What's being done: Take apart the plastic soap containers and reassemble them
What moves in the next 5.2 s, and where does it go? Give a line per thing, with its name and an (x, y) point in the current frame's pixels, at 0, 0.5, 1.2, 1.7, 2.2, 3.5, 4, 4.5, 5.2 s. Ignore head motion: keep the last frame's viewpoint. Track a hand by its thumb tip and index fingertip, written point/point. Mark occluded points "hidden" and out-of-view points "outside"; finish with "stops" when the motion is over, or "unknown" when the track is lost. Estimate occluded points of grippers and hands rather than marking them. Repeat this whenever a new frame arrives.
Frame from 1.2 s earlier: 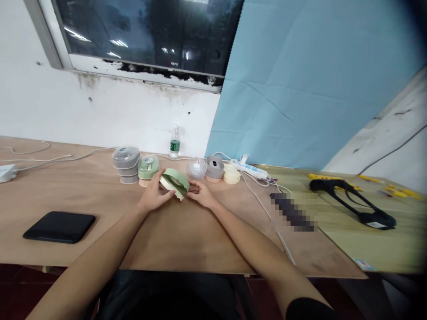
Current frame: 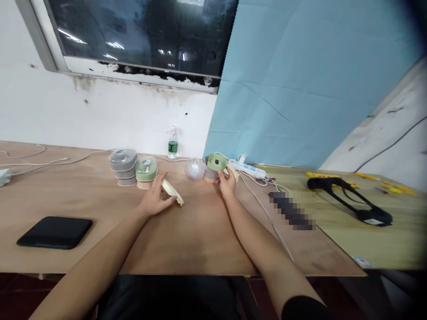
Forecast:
cream soap dish tray: (173, 191) (173, 191) (173, 192) (172, 191) (235, 155) (231, 167) stops
green soap dish shell: (146, 171) (146, 171) (146, 171) (146, 171) (147, 168) (150, 172) (150, 172) (167, 177) (179, 195)
clear soap dish lid: (146, 164) (146, 164) (146, 164) (146, 164) (146, 164) (149, 166) (148, 167) (167, 171) (179, 190)
left hand: (175, 196)/(168, 172) (174, 195)/(167, 172) (176, 195)/(169, 175) (161, 178)/(162, 180) (156, 178)/(149, 167) (156, 182)/(149, 168) (157, 183)/(150, 170) (169, 189)/(165, 175) (178, 204)/(176, 183)
right hand: (219, 171)/(225, 166) (221, 170)/(224, 165) (212, 177)/(215, 168) (182, 211)/(179, 196) (231, 172)/(234, 171) (233, 175)/(235, 171) (232, 175)/(234, 171) (224, 175)/(225, 169) (186, 203)/(186, 180)

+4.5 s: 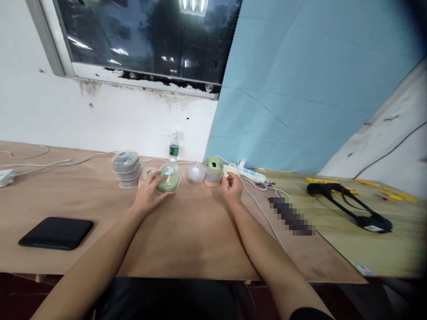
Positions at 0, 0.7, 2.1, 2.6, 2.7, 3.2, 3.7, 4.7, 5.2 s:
green soap dish shell: (168, 180) (179, 198) (179, 203) (180, 203) (180, 203) (174, 195) (175, 191) stops
clear soap dish lid: (168, 173) (180, 192) (195, 171) stops
left hand: (170, 191)/(166, 177) (179, 207)/(177, 186) (181, 205)/(179, 188) (181, 209)/(181, 193) (181, 210)/(181, 193) (176, 199)/(173, 184) (171, 190)/(171, 185) (174, 196)/(172, 188) (175, 197)/(173, 189)
right hand: (224, 178)/(225, 173) (186, 206)/(186, 183) (199, 180)/(198, 176) (199, 176)/(197, 171) (199, 176)/(197, 171) (182, 203)/(180, 184) (186, 188)/(187, 183) unknown

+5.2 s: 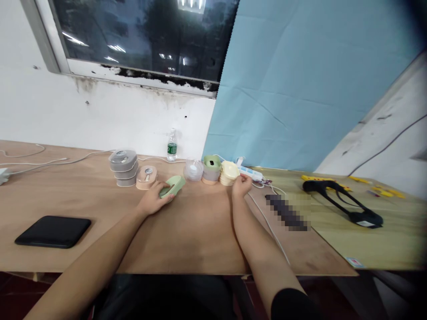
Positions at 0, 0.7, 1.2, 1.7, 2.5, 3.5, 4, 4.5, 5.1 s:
green soap dish shell: (173, 187) (173, 186) (173, 188) (174, 190) (174, 190) (174, 189) (178, 186) (182, 181) (216, 155)
black smartphone: (286, 212) (286, 212) (286, 212) (284, 208) (269, 206) stops
right hand: (240, 177)/(241, 175) (232, 174)/(232, 173) (252, 175)/(257, 172) (269, 205)/(282, 203) (262, 204)/(275, 194) (285, 189)/(298, 190) (251, 183)/(257, 176) (186, 203)/(182, 201) (217, 164)/(212, 161)

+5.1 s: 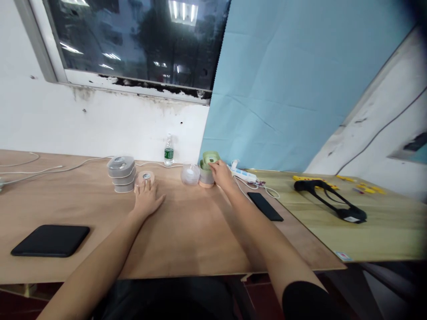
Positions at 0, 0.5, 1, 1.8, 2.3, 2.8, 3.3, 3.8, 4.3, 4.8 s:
peach soap dish shell: (145, 182) (155, 186) (159, 189) (170, 193) (171, 194) (170, 194) (169, 192) (168, 186) (164, 189) (169, 188)
clear soap dish lid: (145, 178) (156, 181) (160, 184) (174, 195) (191, 172) stops
left hand: (164, 195)/(157, 183) (172, 199)/(169, 191) (166, 195)/(159, 184) (157, 184)/(162, 181) (173, 195)/(173, 191) (173, 201)/(171, 192) (175, 204)/(168, 193) (171, 196)/(163, 185) (171, 197)/(159, 177) (163, 186)/(160, 181)
right hand: (212, 168)/(208, 164) (208, 169)/(205, 166) (192, 191)/(188, 184) (186, 197)/(181, 191) (194, 177)/(195, 172) (196, 176)/(193, 172) (194, 177)/(193, 171) (174, 194)/(174, 182) (166, 205)/(169, 196) (177, 188)/(176, 187)

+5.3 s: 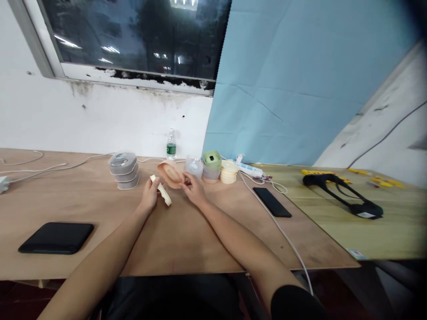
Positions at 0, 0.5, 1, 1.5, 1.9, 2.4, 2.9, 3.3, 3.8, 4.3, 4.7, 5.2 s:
peach soap dish shell: (171, 174) (215, 145) (210, 155) stops
cream soap dish tray: (161, 189) (165, 192) (166, 193) (166, 194) (166, 194) (165, 193) (165, 194) (167, 192) (188, 185) (240, 166) (234, 166) (231, 164)
left hand: (159, 177)/(160, 181) (167, 182)/(166, 183) (167, 183)/(167, 182) (168, 183)/(167, 182) (167, 183)/(167, 181) (168, 183)/(167, 182) (168, 183)/(167, 182) (165, 182)/(164, 181) (168, 182)/(168, 180) (176, 193)/(175, 189) stops
right hand: (182, 184)/(183, 173) (223, 150)/(225, 147) (218, 153)/(219, 149) (207, 164)/(212, 158) (209, 161)/(217, 161) (210, 162)/(217, 163) (213, 159)/(215, 157) (179, 213)/(173, 200) (194, 197)/(194, 188) (240, 174)/(246, 169) (239, 175)/(246, 165) (234, 172)/(239, 165)

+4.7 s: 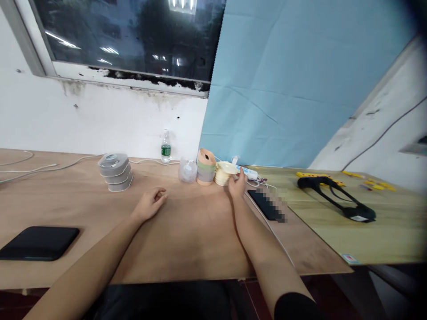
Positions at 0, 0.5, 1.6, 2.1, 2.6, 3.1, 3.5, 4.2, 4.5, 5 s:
gray soap dish: (113, 166) (113, 166) (113, 166) (114, 166) (114, 167) (149, 180) (169, 199) stops
clear soap dish lid: (113, 161) (113, 161) (113, 161) (113, 161) (113, 162) (149, 173) (169, 192) (185, 171) (188, 170) (187, 168)
left hand: (166, 196)/(167, 192) (165, 196)/(166, 192) (166, 196)/(165, 192) (128, 174)/(112, 163) (123, 174)/(99, 166) (148, 187)/(134, 169) (166, 205)/(163, 184) (166, 201)/(163, 184) stops
right hand: (233, 178)/(240, 168) (228, 175)/(233, 167) (220, 177)/(234, 167) (223, 176)/(236, 167) (224, 175)/(238, 168) (202, 187)/(212, 169) (174, 211)/(172, 187) (196, 174)/(187, 180) (201, 169)/(190, 174) (194, 172)/(191, 177)

